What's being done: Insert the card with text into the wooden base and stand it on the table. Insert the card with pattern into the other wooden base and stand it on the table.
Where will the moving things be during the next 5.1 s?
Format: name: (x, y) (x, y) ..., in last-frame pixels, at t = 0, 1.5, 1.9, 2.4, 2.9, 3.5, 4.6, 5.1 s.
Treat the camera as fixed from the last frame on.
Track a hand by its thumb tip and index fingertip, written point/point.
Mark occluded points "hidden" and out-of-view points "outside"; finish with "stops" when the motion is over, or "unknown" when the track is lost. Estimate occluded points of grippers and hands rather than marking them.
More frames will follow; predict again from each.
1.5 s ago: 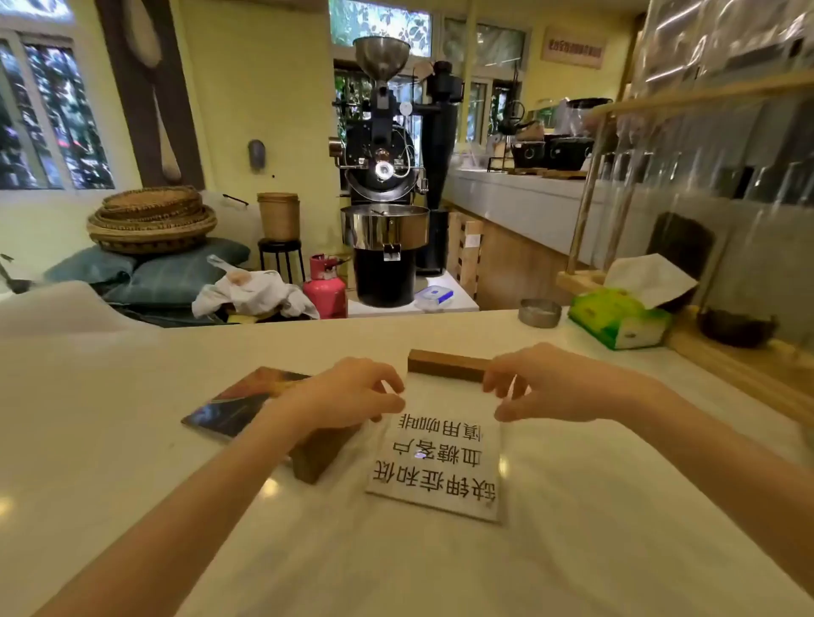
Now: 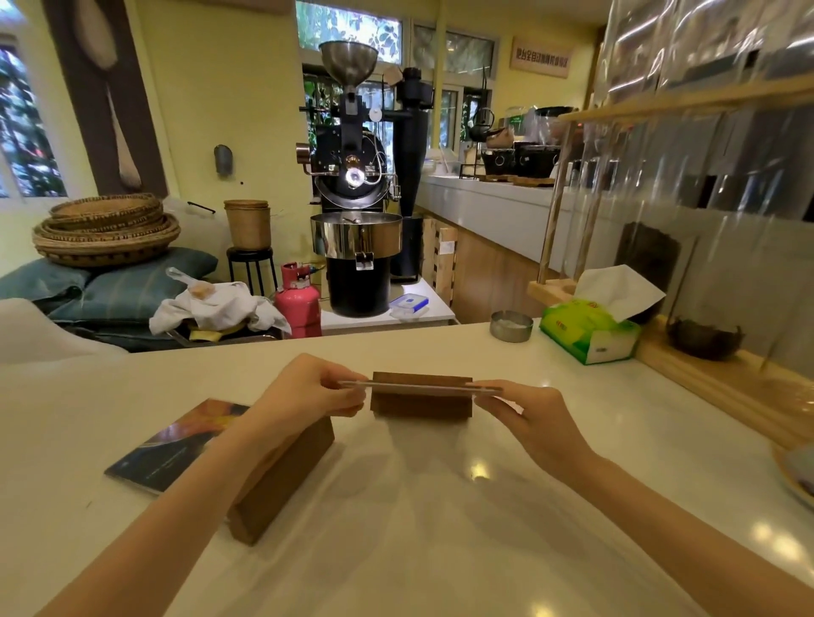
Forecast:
white text sign with wooden base: (421, 392) (427, 348) stops
colorful picture sign with wooden base: (210, 452) (210, 452) (210, 452) (205, 462) (215, 447) (213, 410) (240, 425) (248, 422)
left hand: (363, 392)/(377, 387) (373, 344)/(361, 336) (246, 404)/(244, 417) (185, 491)/(193, 509) (200, 488)/(200, 483) (206, 449)/(191, 424) (248, 466)/(233, 424) (238, 480)/(250, 436)
right hand: (479, 401)/(466, 384) (473, 347)/(482, 327) (305, 381)/(300, 380) (273, 416)/(267, 415) (277, 409)/(267, 406) (287, 386)/(284, 372) (359, 409)/(355, 407) (466, 374)/(479, 361)

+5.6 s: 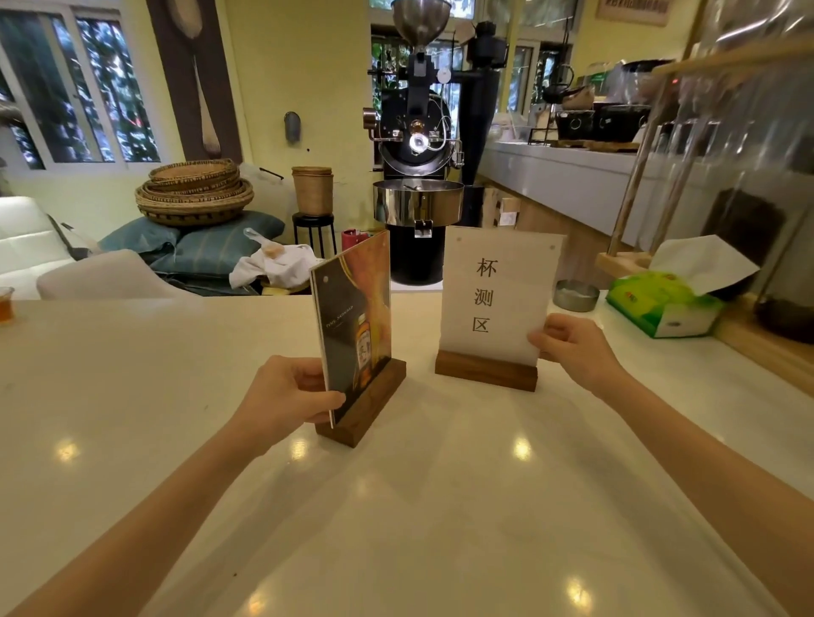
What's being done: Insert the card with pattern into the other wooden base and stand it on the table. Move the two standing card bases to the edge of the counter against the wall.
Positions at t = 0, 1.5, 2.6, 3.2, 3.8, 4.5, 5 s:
white text sign with wooden base: (496, 309) outside outside outside outside outside outside
colorful picture sign with wooden base: (357, 336) (745, 304) (769, 314) (781, 317) (785, 319) (778, 323) (778, 323)
left hand: (340, 397)/(350, 365) (773, 365)/(732, 327) (784, 398)/(748, 354) (786, 404)/(768, 377) (790, 407)/(772, 384) (790, 411)/(767, 378) (788, 411)/(772, 384)
right hand: (531, 334)/(525, 325) outside outside outside outside outside outside

